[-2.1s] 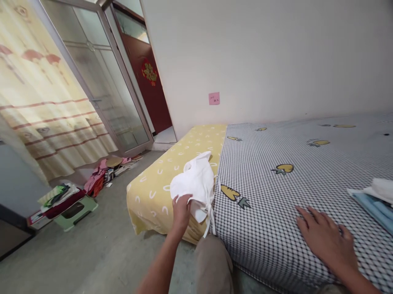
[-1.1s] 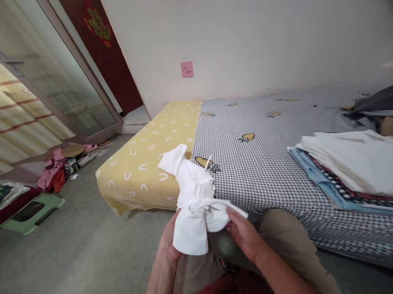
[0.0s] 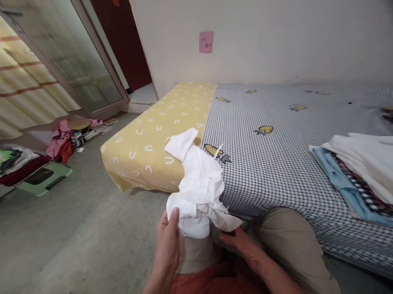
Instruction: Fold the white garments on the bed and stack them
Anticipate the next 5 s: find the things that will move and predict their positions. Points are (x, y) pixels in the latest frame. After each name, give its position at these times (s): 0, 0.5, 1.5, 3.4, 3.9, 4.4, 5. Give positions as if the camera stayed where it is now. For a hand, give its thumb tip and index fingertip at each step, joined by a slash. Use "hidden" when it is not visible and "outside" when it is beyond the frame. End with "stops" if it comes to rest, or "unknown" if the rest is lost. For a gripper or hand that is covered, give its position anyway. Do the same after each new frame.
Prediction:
white short-sleeved blouse: (200, 185) (206, 197) (204, 196) (237, 210) (243, 191) (249, 169) (240, 145)
left hand: (179, 207)/(180, 203) (170, 198)/(177, 199) (193, 225)/(191, 226) (201, 199)/(197, 194) unknown
right hand: (221, 232)/(221, 213) (246, 202)/(227, 203) (245, 206)/(238, 203) unknown

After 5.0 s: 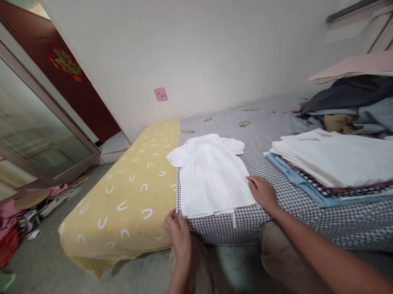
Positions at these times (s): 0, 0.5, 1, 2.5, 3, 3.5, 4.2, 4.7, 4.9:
white short-sleeved blouse: (212, 174) (210, 173) (209, 172) (212, 173) (211, 173) (204, 180) (206, 179) (209, 177) (209, 176)
left hand: (178, 213)/(174, 210) (203, 215)/(195, 204) (197, 214)/(194, 209) (184, 217)/(181, 211) (184, 212)/(185, 202) (163, 218)/(163, 213) (213, 215)/(216, 201) (210, 199)/(212, 199) (213, 196)/(218, 195)
right hand: (249, 181)/(244, 179) (250, 181)/(245, 179) (251, 181)/(246, 179) (251, 182)/(247, 180) (249, 182)/(246, 179) (246, 202)/(244, 186) (263, 193)/(264, 184) (272, 207)/(268, 216) (243, 225)/(236, 224)

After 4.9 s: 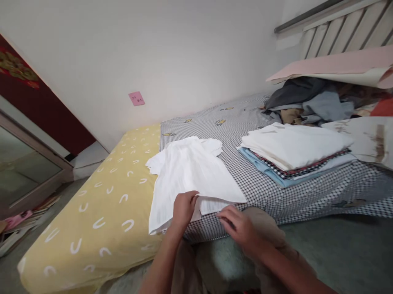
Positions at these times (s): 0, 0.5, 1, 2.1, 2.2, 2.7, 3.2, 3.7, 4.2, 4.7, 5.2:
left hand: (194, 196)/(199, 194) (193, 189)/(199, 188) (192, 226)/(197, 200) (184, 179)/(189, 172) (188, 187)/(193, 179) (186, 198)/(189, 189) (202, 218)/(209, 203) (189, 221)/(191, 221) (183, 221)/(186, 216) (176, 227)/(183, 221) (187, 196)/(188, 186)
right hand: (222, 219)/(216, 218) (206, 198)/(204, 203) (209, 186)/(206, 181) (206, 177)/(202, 176) (210, 182)/(205, 177) (220, 184)/(215, 177) (222, 182)/(217, 176) (223, 181)/(219, 176) (224, 182)/(220, 176) stops

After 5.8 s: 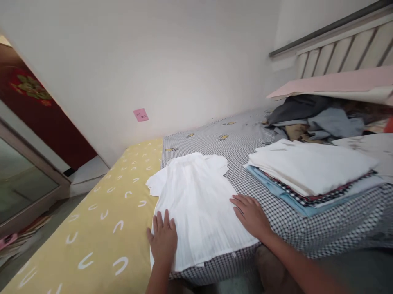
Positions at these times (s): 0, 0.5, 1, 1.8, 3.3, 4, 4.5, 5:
white short-sleeved blouse: (196, 206) (196, 206) (196, 206) (196, 206) (196, 206) (196, 206) (196, 196) (198, 194)
left hand: (170, 222)/(166, 211) (169, 222)/(166, 211) (169, 222)/(164, 212) (169, 222)/(164, 213) (168, 224)/(164, 215) (164, 197)/(160, 192) (149, 190)/(150, 195) (153, 177)/(153, 181)
right hand: (236, 207)/(229, 201) (208, 203)/(203, 197) (199, 216)/(194, 207) (201, 218)/(196, 207) (187, 213)/(183, 201) (185, 217)/(180, 210) unknown

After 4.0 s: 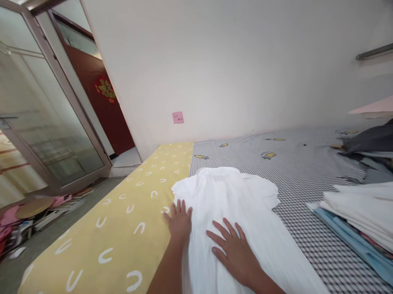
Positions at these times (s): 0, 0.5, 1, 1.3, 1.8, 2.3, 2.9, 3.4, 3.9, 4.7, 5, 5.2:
white short-sleeved blouse: (228, 225) (230, 223) (235, 222) (236, 222) (236, 222) (237, 224) (237, 226) (242, 240) (248, 245) (245, 241) stops
left hand: (189, 208)/(185, 201) (174, 194)/(174, 200) (181, 182)/(181, 186) (214, 200)/(220, 201) (193, 190)/(195, 192) unknown

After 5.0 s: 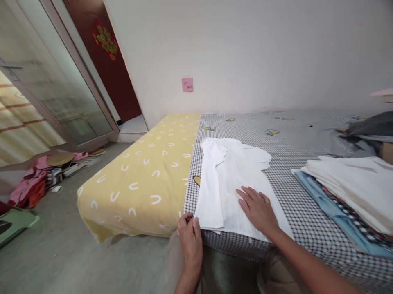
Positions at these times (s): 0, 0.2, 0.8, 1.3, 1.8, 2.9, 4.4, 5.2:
left hand: (193, 219)/(198, 221) (189, 219)/(197, 221) (199, 205)/(198, 196) (215, 190)/(216, 180) stops
right hand: (242, 199)/(237, 191) (241, 199)/(236, 191) (240, 197)/(235, 188) (238, 195)/(234, 186) (238, 195)/(234, 186) (244, 222)/(243, 202) (244, 221)/(244, 202) (262, 205)/(254, 204)

